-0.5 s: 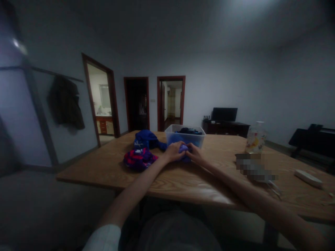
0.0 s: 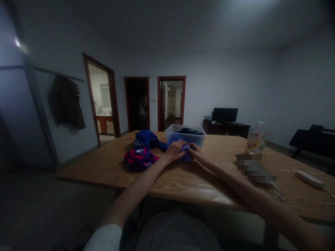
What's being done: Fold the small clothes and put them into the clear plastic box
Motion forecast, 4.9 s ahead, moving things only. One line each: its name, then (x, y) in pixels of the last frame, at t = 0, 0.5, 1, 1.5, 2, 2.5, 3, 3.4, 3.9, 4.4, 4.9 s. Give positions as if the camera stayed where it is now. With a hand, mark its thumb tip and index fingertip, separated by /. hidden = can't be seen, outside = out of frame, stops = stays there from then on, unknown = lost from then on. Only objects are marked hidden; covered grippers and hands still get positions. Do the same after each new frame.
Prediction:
left hand: (185, 152)/(188, 146) (185, 152)/(187, 146) (186, 154)/(189, 146) (183, 146)/(185, 143) (186, 147)/(185, 144) (187, 152)/(188, 146) (181, 145)/(182, 142) (181, 144)/(181, 143) (189, 156)/(188, 145) (185, 157)/(184, 146) (182, 151)/(180, 145)
right hand: (187, 148)/(187, 147) (187, 154)/(186, 150) (189, 146)/(188, 149) (187, 151)/(186, 147) (187, 151)/(186, 148) (191, 145)/(191, 147) (184, 157)/(182, 143) (183, 155)/(182, 147) (186, 150)/(186, 146) (186, 151)/(184, 147) (185, 158)/(181, 146)

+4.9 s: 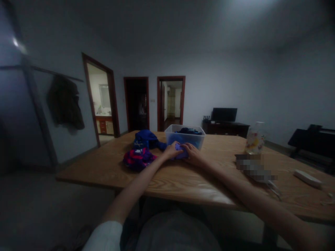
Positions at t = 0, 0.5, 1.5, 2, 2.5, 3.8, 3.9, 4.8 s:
small purple garment: (181, 151) (184, 151) (181, 154) (187, 152) (188, 152) (185, 151) stops
left hand: (182, 151)/(179, 145) (186, 161)/(185, 144) (183, 151)/(181, 150) (189, 162)/(189, 144) (185, 156)/(191, 145) (189, 159)/(189, 146) (188, 161)/(188, 146) (186, 154)/(184, 148)
right hand: (184, 158)/(181, 146) (186, 154)/(185, 146) (184, 159)/(182, 145) (188, 153)/(186, 146) (187, 150)/(186, 144) stops

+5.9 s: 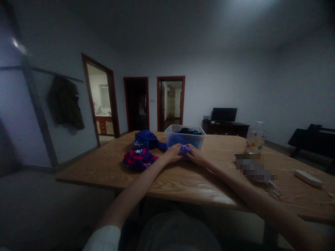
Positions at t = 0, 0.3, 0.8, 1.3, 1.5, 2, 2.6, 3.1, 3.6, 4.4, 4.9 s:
left hand: (185, 155)/(183, 149) (185, 155)/(184, 149) (185, 155)/(184, 150) (185, 155)/(183, 149) (185, 155)/(183, 149) (184, 155)/(184, 149) (184, 156)/(184, 150) (184, 156)/(184, 150) (185, 155)/(184, 149) (183, 151)/(180, 143) (183, 148)/(178, 142)
right hand: (185, 152)/(183, 149) (185, 152)/(184, 149) (185, 152)/(183, 149) (185, 152)/(183, 148) (185, 152)/(183, 148) (185, 152)/(183, 148) (185, 152)/(184, 149) (185, 153)/(183, 149) (185, 152)/(184, 149) (185, 154)/(184, 141) (184, 158)/(183, 145)

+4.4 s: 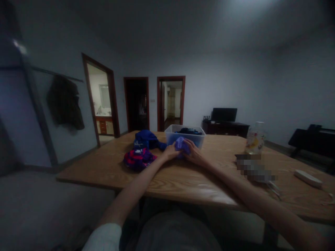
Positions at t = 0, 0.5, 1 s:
small purple garment: (182, 146) (181, 149) (186, 153)

